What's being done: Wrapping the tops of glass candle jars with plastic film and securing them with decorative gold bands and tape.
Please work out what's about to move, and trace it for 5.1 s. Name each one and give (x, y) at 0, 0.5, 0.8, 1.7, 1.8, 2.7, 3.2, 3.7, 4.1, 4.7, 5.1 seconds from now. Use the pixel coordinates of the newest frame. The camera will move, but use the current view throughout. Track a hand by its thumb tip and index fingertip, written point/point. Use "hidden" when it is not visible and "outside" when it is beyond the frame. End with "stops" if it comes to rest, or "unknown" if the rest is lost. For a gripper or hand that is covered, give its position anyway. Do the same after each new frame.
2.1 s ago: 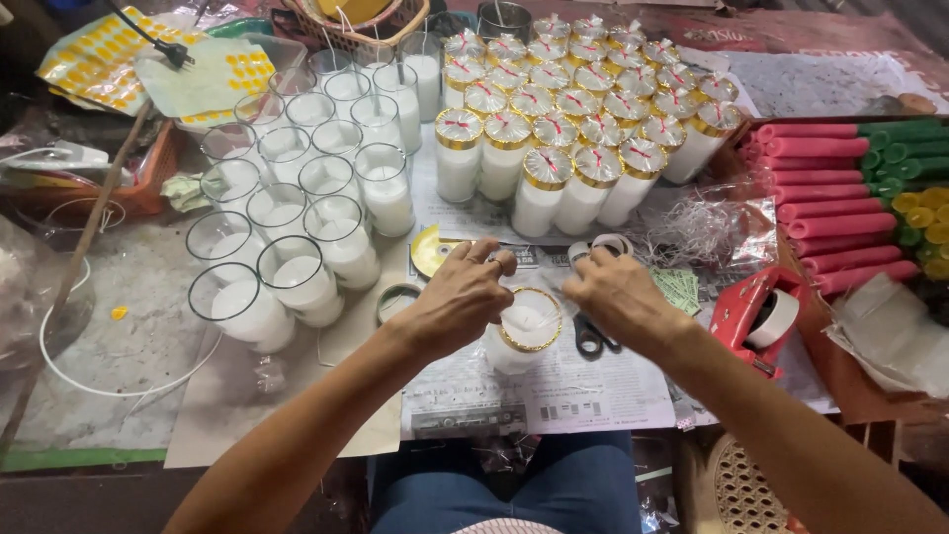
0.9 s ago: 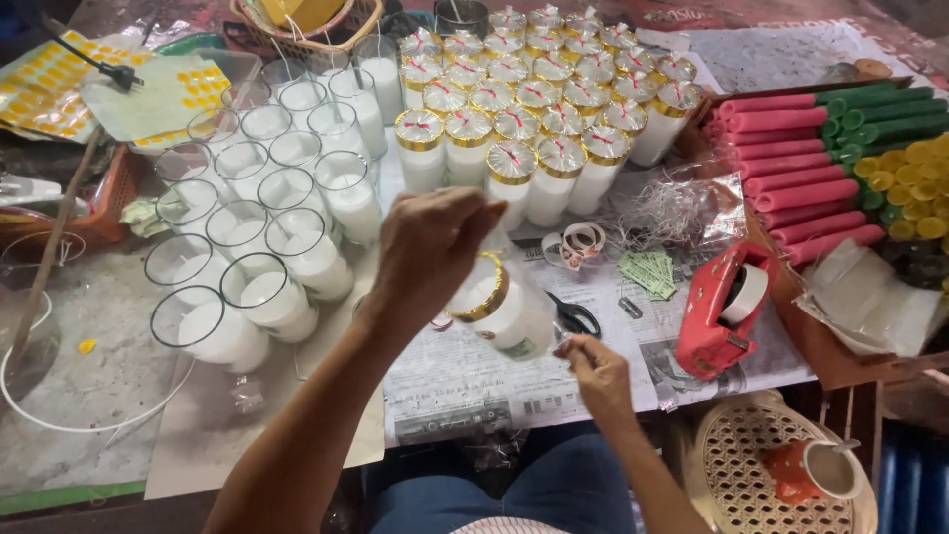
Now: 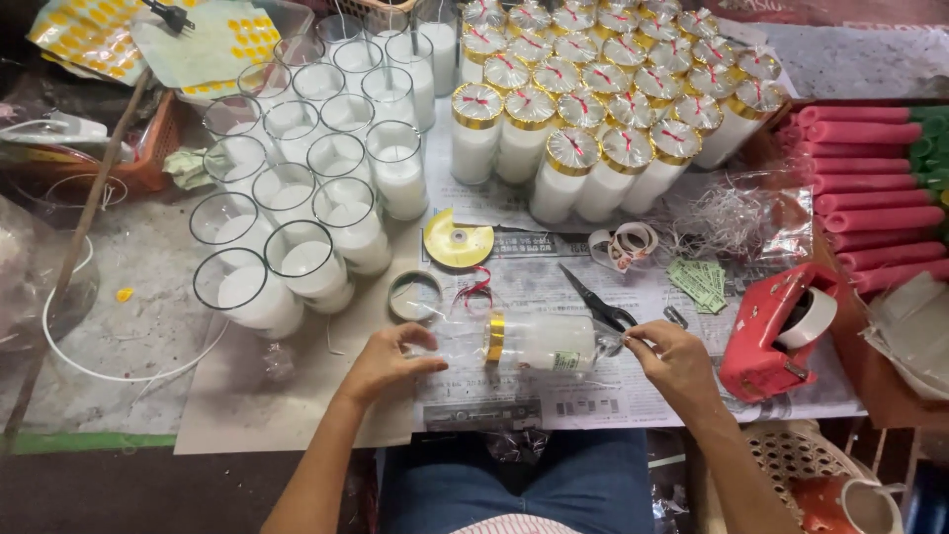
clear plastic film sheet: (512, 347) (511, 344) (535, 347) (539, 342) (537, 343) (541, 347) (545, 353) (543, 342) stops
left hand: (445, 362)/(438, 345) (407, 302)/(393, 305) (514, 354)/(509, 303) (510, 344)/(501, 338) (513, 337)/(499, 340) (507, 330)/(517, 334) (509, 380)/(515, 337) (504, 364)/(518, 324) stops
right hand: (626, 341)/(623, 336) (637, 337)/(627, 333) (635, 336)/(626, 333) (586, 347)/(587, 336) (588, 345)/(590, 341) (596, 342)/(605, 347) (680, 338)/(674, 338) (802, 370)/(799, 372) (796, 388)/(797, 388) (615, 345)/(613, 335) (582, 325)/(593, 310)

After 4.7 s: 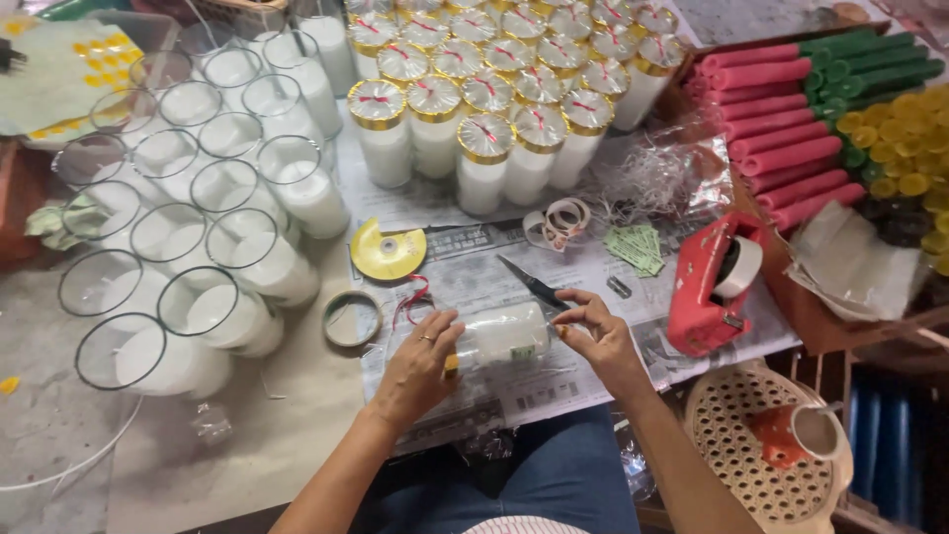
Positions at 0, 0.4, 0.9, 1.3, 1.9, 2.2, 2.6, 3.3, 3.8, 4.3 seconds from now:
white glass candle jar with gold rim: (497, 338) (495, 336) (498, 332) (500, 331) (501, 327) (497, 335) (473, 344) (506, 335) (509, 309) (497, 331)
clear plastic film sheet: (491, 343) (490, 341) (492, 337) (493, 336) (493, 333) (493, 341) (473, 348) (503, 340) (509, 309) (498, 330)
left hand: (456, 373)/(464, 325) (455, 369)/(462, 324) (452, 368)/(457, 324) (457, 371)/(459, 324) (455, 375)/(458, 325) (461, 377)/(455, 324) (469, 374)/(454, 321) (506, 336)/(484, 311) (501, 345)/(489, 284) (494, 312)/(499, 277)
right hand: (559, 331)/(556, 322) (527, 314)/(535, 297) (673, 285)/(671, 284) (738, 311)/(736, 315) (683, 351)/(684, 351) (567, 346)/(565, 336) (469, 335)/(475, 317) (501, 385)/(504, 378) (491, 352)/(517, 298) (499, 357)/(517, 320)

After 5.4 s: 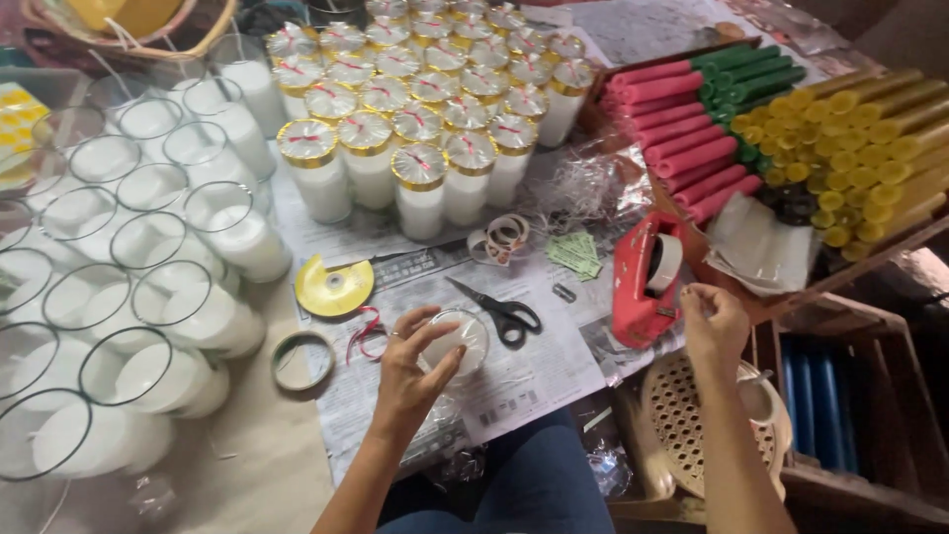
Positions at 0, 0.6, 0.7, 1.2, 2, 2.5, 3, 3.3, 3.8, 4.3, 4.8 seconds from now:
white glass candle jar with gold rim: (452, 350) (452, 350) (451, 351) (458, 348) (456, 349) (455, 353) (456, 351) (460, 351) (458, 349) (474, 369) (459, 339)
clear plastic film sheet: (451, 356) (453, 355) (452, 356) (456, 348) (455, 353) (455, 356) (456, 358) (456, 358) (448, 356) (464, 371) (457, 352)
left hand: (463, 352)/(458, 329) (460, 346)/(451, 333) (461, 345)/(449, 334) (458, 341)/(451, 338) (446, 349)/(449, 341) (449, 351)/(452, 342) (450, 351)/(452, 342) (431, 350)/(430, 340) (439, 391)/(440, 383) (423, 353)/(482, 355) (489, 372)/(447, 306)
right hand: (674, 296)/(682, 295) (666, 335)/(667, 336) (650, 333)/(647, 337) (477, 353)/(483, 344) (598, 285)/(591, 281) (679, 297)/(681, 293) (624, 342)/(625, 341) (502, 355)/(494, 352) (452, 356)/(448, 315) (453, 329)/(443, 341) (462, 376)/(474, 293)

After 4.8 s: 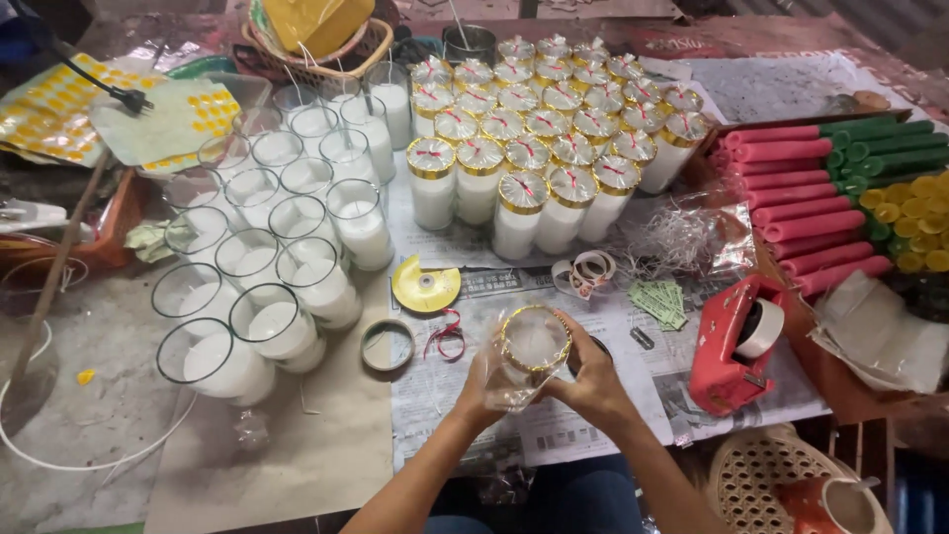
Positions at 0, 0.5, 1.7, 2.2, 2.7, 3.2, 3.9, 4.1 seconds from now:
clear plastic film sheet: (525, 363) (530, 351) (521, 353) (521, 353) (521, 353) (521, 353) (535, 334) (541, 334)
thin silver twist tie: hidden hidden hidden (712, 188) (588, 249) (606, 281) hidden hidden
left hand: (554, 388)/(524, 318) (535, 364)/(521, 305) (455, 337)/(458, 324) (439, 336)/(441, 319) (558, 260)/(562, 242) (609, 263)/(606, 255) (538, 357)/(537, 315) (546, 336)/(542, 333)
right hand: (528, 385)/(551, 311) (517, 389)/(530, 309) (627, 275)/(625, 273) (720, 176)/(718, 169) (632, 230)/(619, 228) (635, 315)/(603, 327) (525, 369)/(536, 326) (531, 358)/(530, 353)

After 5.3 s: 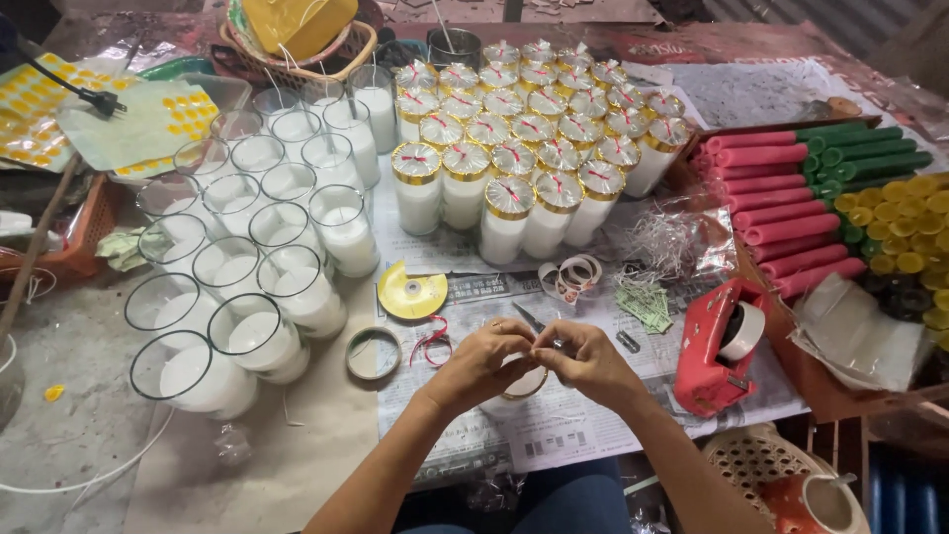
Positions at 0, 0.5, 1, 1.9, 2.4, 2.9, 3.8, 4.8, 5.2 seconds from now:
white glass candle jar with gold rim: (517, 384) (517, 384) (517, 384) (517, 384) (517, 384) (517, 384) (559, 386) (511, 391) (509, 385)
clear plastic film sheet: (523, 371) (529, 368) (547, 366) (536, 373) (525, 365) (528, 365) (574, 380) (516, 389) (516, 380)
thin silver twist tie: hidden hidden (546, 344) (529, 343) (543, 360) (535, 334) hidden (522, 362) (517, 352)
left hand: (536, 362)/(533, 362) (533, 352)/(539, 360) (533, 352)/(531, 362) (524, 350)/(523, 360) (523, 342)/(524, 346) (523, 347)/(526, 353) (569, 345)/(569, 364) (516, 370)/(516, 378) (515, 363)/(516, 366)
right hand: (536, 354)/(534, 353) (536, 333)/(554, 361) (560, 343)/(561, 349) (535, 347)/(533, 344) (560, 367)/(557, 371) (541, 322)/(545, 327) (543, 414)/(547, 433) (529, 357)/(530, 366) (544, 328)/(541, 344)

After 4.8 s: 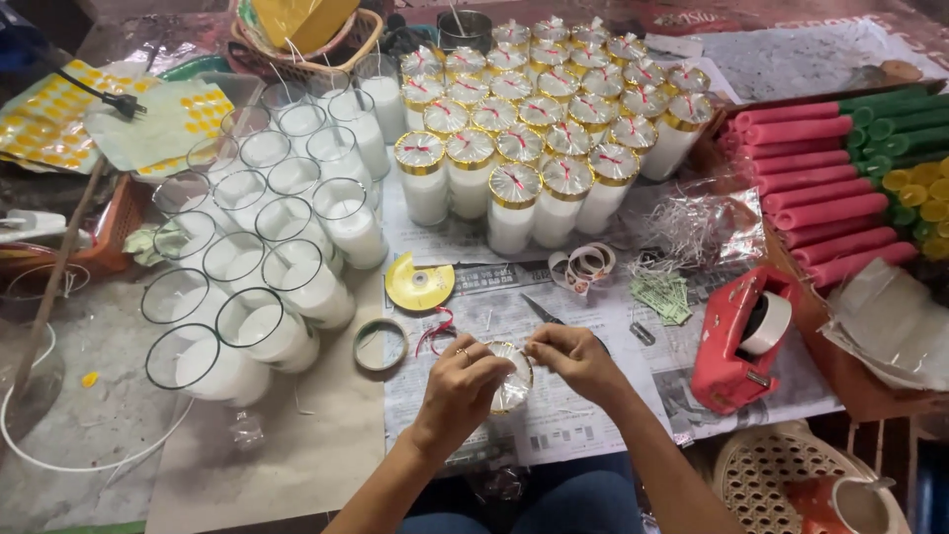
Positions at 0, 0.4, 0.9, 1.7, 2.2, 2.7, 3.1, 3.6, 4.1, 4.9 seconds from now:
white glass candle jar with gold rim: (507, 383) (505, 376) (524, 370) (613, 491) (517, 369) (512, 378) stops
clear plastic film sheet: (510, 381) (511, 372) (530, 367) (630, 480) (526, 366) stops
thin silver twist tie: (520, 353) (515, 343) hidden hidden (543, 374) (532, 367) (513, 385) (500, 385) (493, 346) (505, 342)
left hand: (510, 362)/(510, 370) (510, 354)/(511, 358) (530, 349)/(535, 355) (616, 474)/(618, 470) (520, 346)/(522, 355) (503, 340)/(510, 349) (530, 345)/(511, 348) (532, 343)/(504, 347) (496, 357)/(477, 362) (494, 345)/(501, 347)
right hand: (528, 348)/(530, 357) (543, 318)/(541, 335) (572, 396)/(562, 402) (635, 385)/(635, 400) (570, 375)/(558, 386) (566, 362)/(556, 376) (520, 408)/(514, 420) (494, 415)/(498, 437) (480, 331)/(488, 331) (493, 315)/(496, 314)

